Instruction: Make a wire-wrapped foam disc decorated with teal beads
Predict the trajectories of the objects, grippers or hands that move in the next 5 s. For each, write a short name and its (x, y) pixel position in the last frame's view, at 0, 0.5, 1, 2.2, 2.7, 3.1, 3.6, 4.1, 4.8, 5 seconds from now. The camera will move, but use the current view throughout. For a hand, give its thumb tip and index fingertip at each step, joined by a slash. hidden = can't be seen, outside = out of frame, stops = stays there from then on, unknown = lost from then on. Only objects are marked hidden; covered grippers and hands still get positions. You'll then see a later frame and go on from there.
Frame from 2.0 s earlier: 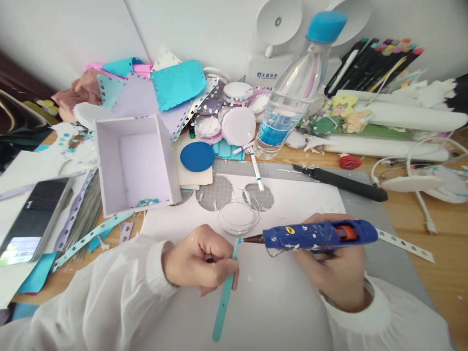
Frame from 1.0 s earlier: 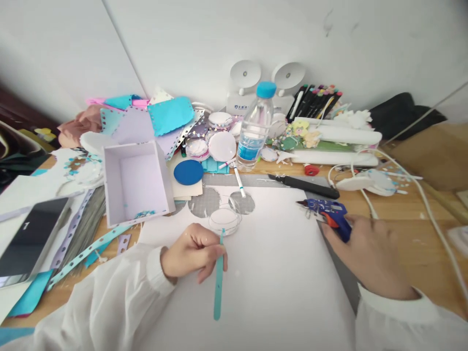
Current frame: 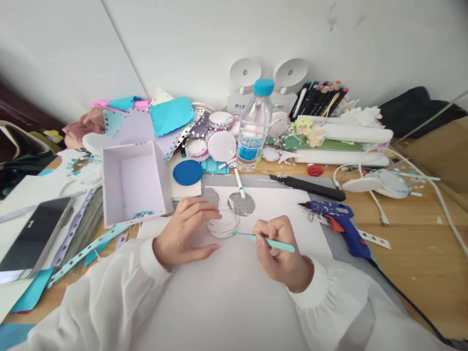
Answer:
teal tweezers: (267, 242) (263, 245) (261, 247) (260, 253) (259, 253) (260, 252) (268, 253) (265, 261) (282, 244) (281, 243)
small white bead: (235, 261) (235, 261) (235, 261) (235, 261) (235, 261) (235, 261) (235, 261) (235, 261) (237, 252) (238, 249)
left hand: (217, 242)/(221, 219) (216, 231)/(223, 219) (215, 231)/(222, 212) (216, 231)/(223, 211) (216, 232)/(223, 211) (216, 231)/(223, 212) (216, 231)/(223, 213) (215, 239)/(221, 209) (226, 253)/(226, 269) (235, 256)/(241, 260)
right hand: (260, 237)/(272, 243) (253, 243)/(267, 247) (251, 245)/(265, 251) (253, 249)/(266, 260) (252, 252)/(263, 260) (253, 252)/(264, 260) (256, 250)/(271, 252) (255, 263)/(269, 256) (280, 236)/(291, 239) (279, 236)/(292, 240)

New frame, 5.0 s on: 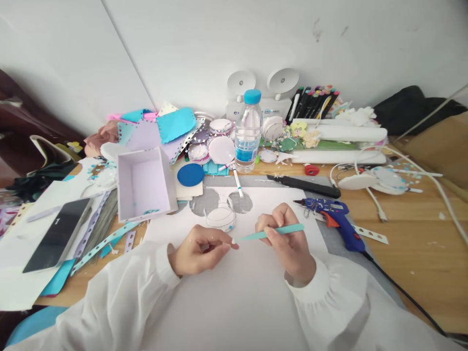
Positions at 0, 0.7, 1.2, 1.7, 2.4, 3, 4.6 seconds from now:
teal tweezers: (271, 233) (266, 232) (268, 242) (270, 245) (268, 247) (242, 260) (217, 269)
small white bead: (234, 242) (232, 238) (233, 242) (234, 243) (234, 247) hidden (231, 229)
left hand: (231, 246)/(237, 251) (230, 238)/(238, 244) (228, 239)/(237, 250) (228, 240)/(236, 252) (228, 243)/(236, 255) (234, 256)/(239, 283) (228, 251)/(220, 279)
right hand: (268, 226)/(280, 231) (268, 224)/(276, 230) (262, 237)/(274, 238) (262, 239)/(277, 241) (260, 242)/(274, 244) (248, 267)/(264, 290) unknown

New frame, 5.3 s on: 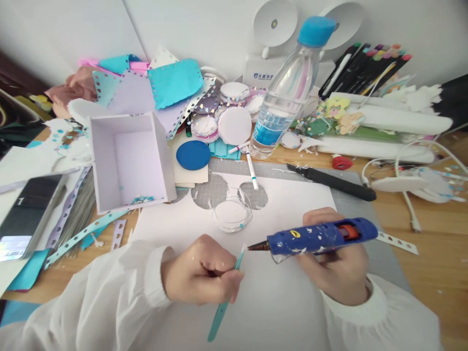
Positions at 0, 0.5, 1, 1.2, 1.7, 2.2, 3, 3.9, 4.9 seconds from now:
blue hot glue gun: (322, 238) (330, 231) (358, 218) (366, 221) stops
teal tweezers: (226, 295) (226, 295) (242, 318) (252, 317) (305, 265) (298, 240) (281, 257) stops
wire-wrapped white foam disc: (232, 214) (232, 214) (232, 214) (232, 214) (232, 214) (229, 220) stops
small teal bead: (242, 224) (242, 224) (242, 224) (242, 224) (242, 224) (238, 233) (238, 237) stops
small white bead: (244, 248) (244, 247) (242, 250) (245, 250) (250, 235) (254, 221) (247, 229) stops
left hand: (237, 277)/(221, 304) (237, 276)/(221, 307) (255, 277)/(208, 323) (256, 271)/(253, 315) (254, 250)/(254, 237) (231, 233)/(224, 233) (231, 237)/(226, 229) (230, 238)/(230, 228) (230, 237)/(231, 225)
right hand: (295, 241)/(305, 231) (304, 230)/(319, 222) (353, 225)/(371, 226) (307, 257)/(329, 234) (286, 249)/(301, 275) (283, 228)/(296, 234) (268, 251)/(277, 253) (266, 251)/(273, 259) (266, 250)/(277, 258)

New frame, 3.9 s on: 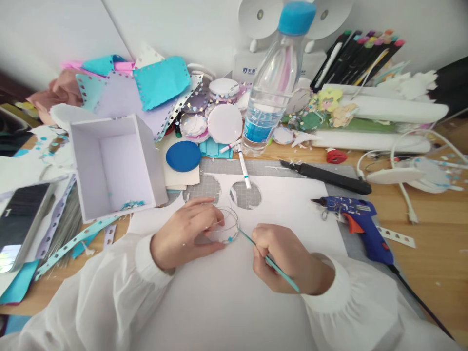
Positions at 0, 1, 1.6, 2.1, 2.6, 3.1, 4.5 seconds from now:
teal tweezers: (269, 260) (272, 262) (268, 263) (268, 265) (266, 267) (275, 252) (272, 259)
right hand: (258, 253)/(264, 262) (259, 252)/(268, 261) (257, 251)/(261, 263) (262, 251)/(259, 267) (259, 254)/(256, 267) (264, 245)/(265, 248) (259, 249)/(258, 261)

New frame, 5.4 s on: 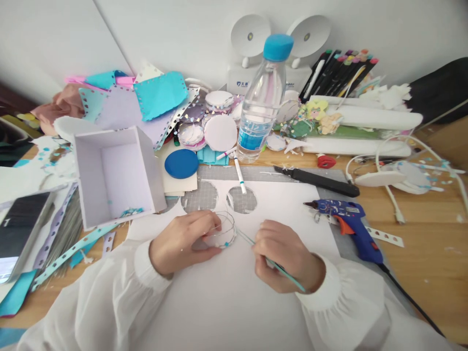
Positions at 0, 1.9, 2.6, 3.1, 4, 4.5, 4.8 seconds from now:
teal tweezers: (271, 261) (299, 227) (297, 222) (290, 217) (228, 198) (240, 199) (242, 198)
lavender open box: (119, 176) (119, 176) (130, 159) (190, 164) (192, 169) (192, 169) (188, 165)
left hand: (218, 244)/(213, 237) (67, 310)/(73, 285) (143, 223)/(144, 227) (191, 205)/(198, 203) (192, 217)/(201, 215) (192, 217)/(201, 215) (189, 212)/(200, 210)
right hand: (258, 254)/(261, 268) (285, 214)/(293, 218) (283, 209)/(290, 213) (278, 208)/(280, 211) (227, 200)/(234, 210) (236, 196)/(247, 202) (253, 193)/(260, 201)

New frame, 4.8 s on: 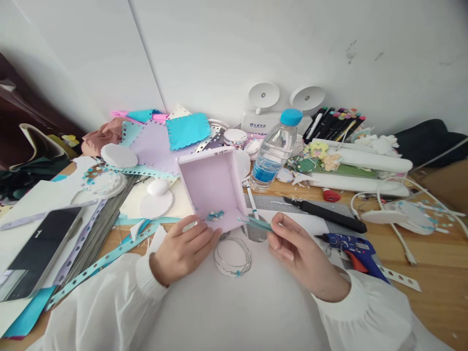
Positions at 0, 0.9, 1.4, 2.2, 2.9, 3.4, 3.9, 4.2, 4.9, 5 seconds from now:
teal tweezers: (262, 226) (285, 237) (270, 244) (280, 241) (281, 271) (291, 245) (292, 247) (292, 258) (296, 253) (298, 250)
small teal bead: (239, 219) (260, 227) (249, 237) hidden hidden hidden (244, 243) (248, 249) (256, 245) (259, 242)
left hand: (212, 235)/(221, 234) (237, 261)/(246, 269) (250, 248)/(253, 234) (229, 251)/(228, 252) (238, 263)/(239, 262) (248, 258)/(247, 262) (243, 240)/(246, 247) (248, 249)/(250, 255) (249, 248)/(251, 254) (245, 246)/(248, 249)
right hand: (273, 222)/(278, 230) (297, 237)/(299, 241) (284, 240)/(287, 246) (287, 246)/(278, 241) (274, 273)/(273, 270) (305, 227)/(292, 244) (279, 244)/(287, 245) (281, 256)/(292, 260) (283, 251)/(296, 253) (287, 247)/(299, 249)

